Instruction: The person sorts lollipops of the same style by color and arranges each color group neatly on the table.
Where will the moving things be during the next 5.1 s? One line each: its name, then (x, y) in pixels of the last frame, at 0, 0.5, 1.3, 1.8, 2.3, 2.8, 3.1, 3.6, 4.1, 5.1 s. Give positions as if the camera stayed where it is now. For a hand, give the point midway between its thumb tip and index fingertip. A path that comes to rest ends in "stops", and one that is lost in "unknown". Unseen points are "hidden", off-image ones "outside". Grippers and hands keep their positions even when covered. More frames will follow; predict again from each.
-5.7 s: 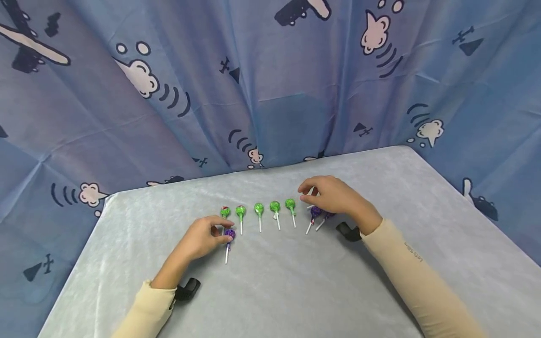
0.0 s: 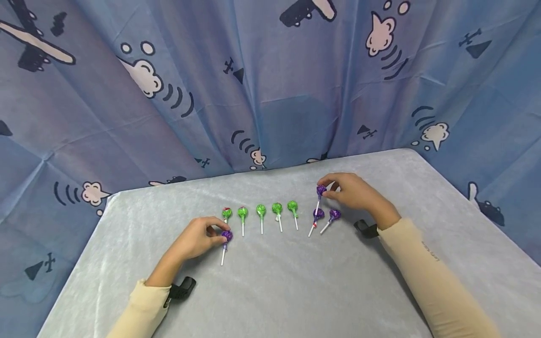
purple lollipop: (320, 195) (310, 200) (283, 208) (261, 215) (255, 225) (249, 233) (247, 237) (246, 242) stops
right hand: (329, 190) (319, 196) (290, 204) (270, 210) (262, 218) (257, 228) (255, 231) (254, 236) (256, 232) (299, 212)

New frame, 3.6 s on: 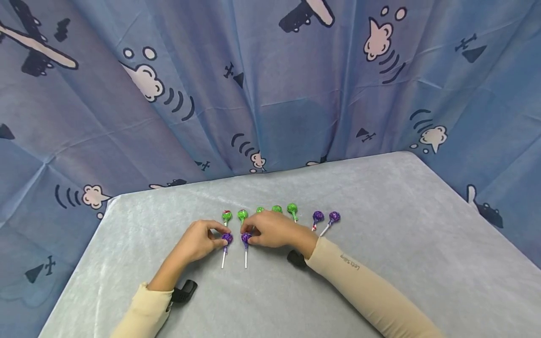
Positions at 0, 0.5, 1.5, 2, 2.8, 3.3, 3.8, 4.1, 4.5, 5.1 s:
right hand: (254, 238) (256, 234) (298, 214) (324, 206) (328, 215) (324, 213) (318, 213) stops

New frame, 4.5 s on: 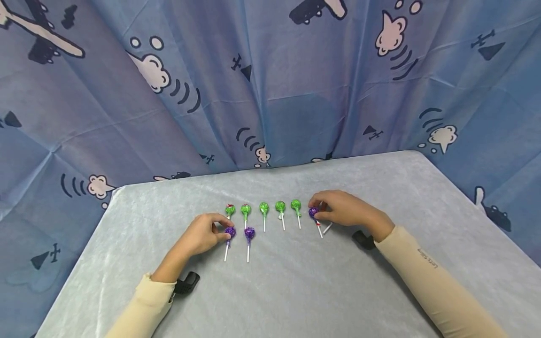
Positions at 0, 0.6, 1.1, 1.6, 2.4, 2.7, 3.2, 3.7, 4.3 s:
purple lollipop: (315, 218) (314, 219) (317, 219) (318, 218) (293, 220) (291, 238) (296, 238) (278, 232) (269, 236)
right hand: (322, 212) (320, 214) (322, 214) (325, 213) (299, 215) (291, 218) (305, 233) (286, 227) (276, 232)

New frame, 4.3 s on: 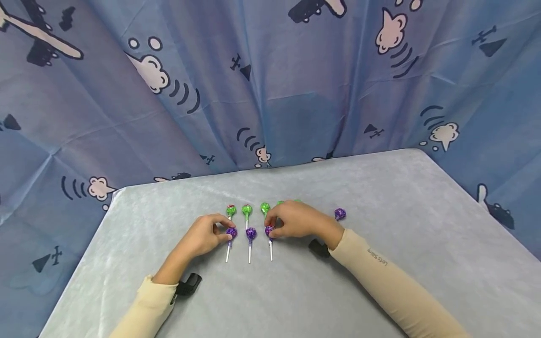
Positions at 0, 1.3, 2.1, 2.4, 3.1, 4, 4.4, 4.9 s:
right hand: (277, 232) (347, 206) (348, 214) (346, 214) (344, 212) (345, 212) (343, 212) (340, 209)

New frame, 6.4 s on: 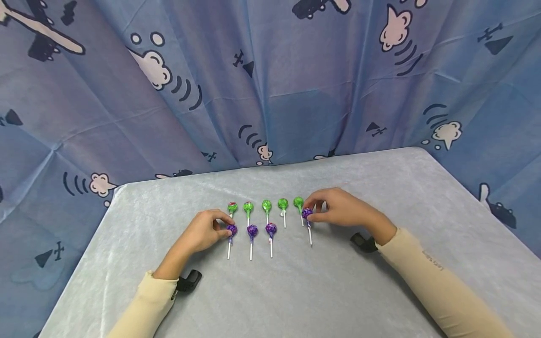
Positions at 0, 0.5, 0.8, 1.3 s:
purple lollipop: (308, 220) (291, 228) (290, 231) hidden
right hand: (314, 213) (298, 222) (296, 224) unknown

